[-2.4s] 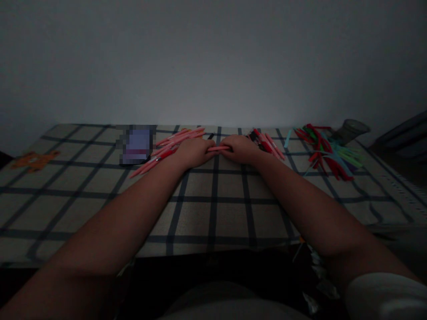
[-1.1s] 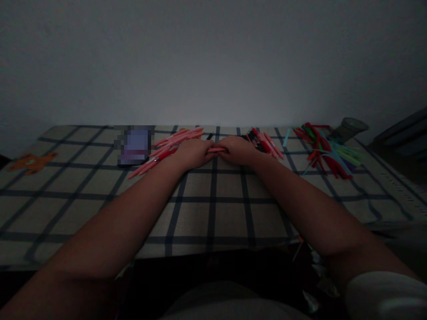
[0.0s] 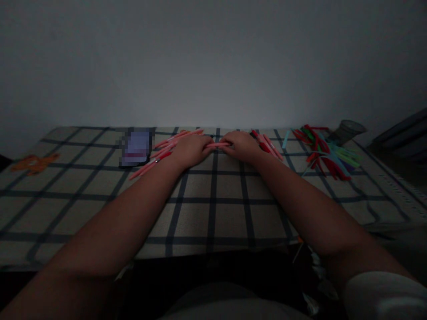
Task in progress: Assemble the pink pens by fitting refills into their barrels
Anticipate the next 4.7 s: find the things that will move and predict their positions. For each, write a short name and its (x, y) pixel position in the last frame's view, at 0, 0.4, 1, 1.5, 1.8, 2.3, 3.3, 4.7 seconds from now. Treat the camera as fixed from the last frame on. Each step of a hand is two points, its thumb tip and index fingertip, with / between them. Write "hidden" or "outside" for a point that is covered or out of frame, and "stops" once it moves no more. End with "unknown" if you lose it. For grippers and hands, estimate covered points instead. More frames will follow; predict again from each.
pink pen barrel: (223, 144) (224, 142) (223, 144) (223, 145) (223, 145) (226, 142) (232, 130) (232, 142)
pink pen section with white refill: (209, 146) (209, 144) (210, 145) (211, 145) (211, 145) (213, 144) (209, 134) (206, 130)
left hand: (215, 147)/(209, 148) (212, 145)/(208, 147) (213, 146)/(207, 148) (214, 146)/(208, 149) (215, 146)/(210, 149) (214, 145)/(209, 149) (209, 136)/(209, 135) (204, 133)/(203, 132)
right hand: (220, 147)/(222, 147) (222, 144)/(223, 143) (219, 145)/(221, 146) (217, 145)/(221, 147) (217, 147)/(219, 145) (220, 144)/(222, 143) (229, 130)/(228, 131) (229, 140)/(231, 141)

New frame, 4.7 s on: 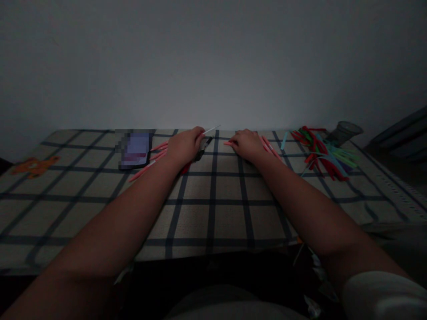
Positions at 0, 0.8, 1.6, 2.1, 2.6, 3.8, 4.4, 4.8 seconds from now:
pink pen section with white refill: (205, 132) (211, 138) (207, 137) (205, 135) (205, 135) (213, 144) (213, 145) (214, 150)
left hand: (203, 135)/(202, 134) (209, 140)/(209, 139) (206, 139)/(206, 138) (204, 138)/(204, 136) (204, 138)/(204, 136) (210, 145)/(212, 142) (210, 147)/(210, 147) (213, 151)/(211, 152)
right hand: (228, 141)/(230, 143) (224, 137)/(222, 138) (229, 136)/(226, 138) (226, 146)/(229, 147) (226, 144)/(231, 147) (224, 143)/(222, 145) (223, 144)/(223, 146) (224, 150)/(222, 152)

